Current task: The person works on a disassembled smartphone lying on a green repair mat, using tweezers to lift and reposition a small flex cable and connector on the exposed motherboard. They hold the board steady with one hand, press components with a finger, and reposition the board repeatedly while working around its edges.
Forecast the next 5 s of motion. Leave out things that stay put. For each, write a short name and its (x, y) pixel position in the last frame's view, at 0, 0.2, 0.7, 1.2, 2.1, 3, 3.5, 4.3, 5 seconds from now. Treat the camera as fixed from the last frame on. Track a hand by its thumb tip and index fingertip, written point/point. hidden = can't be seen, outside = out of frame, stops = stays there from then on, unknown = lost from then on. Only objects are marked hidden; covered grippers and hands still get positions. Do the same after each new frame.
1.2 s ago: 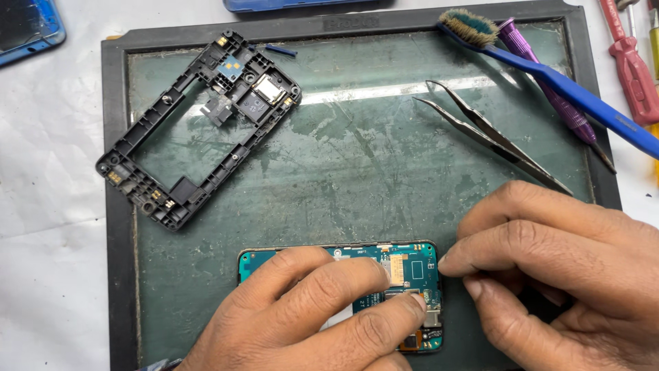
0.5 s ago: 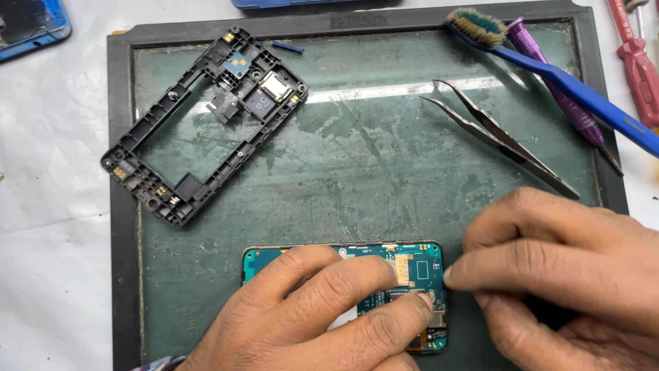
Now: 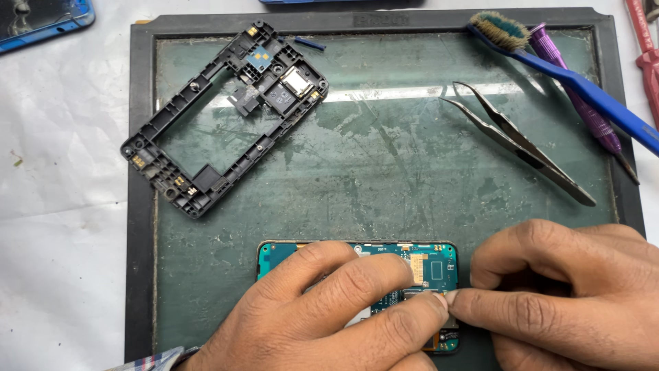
left hand: (443, 355)/(420, 342) (423, 355)/(408, 353) (413, 341)/(399, 348) (423, 345)/(397, 357) (429, 362)/(400, 362) (416, 359)/(399, 361) (431, 355)/(409, 354) (428, 355)/(405, 356) (429, 351)/(395, 359)
right hand: (498, 333)/(461, 296) (491, 340)/(454, 297) (486, 303)/(461, 274) (464, 300)/(468, 253) (458, 302)/(467, 259) (457, 298)/(467, 259) (456, 302)/(461, 254) (462, 306)/(462, 260) (462, 292)/(465, 249)

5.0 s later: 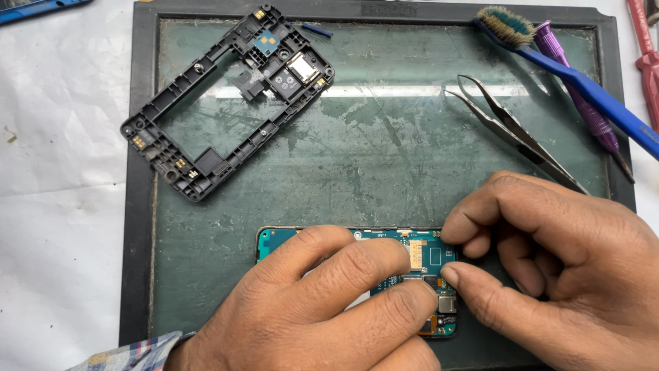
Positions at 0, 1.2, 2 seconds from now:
left hand: (425, 339)/(390, 346) (427, 316)/(400, 315) (429, 324)/(398, 327)
right hand: (456, 286)/(461, 244) (458, 283)/(454, 219) (459, 287)/(452, 221)

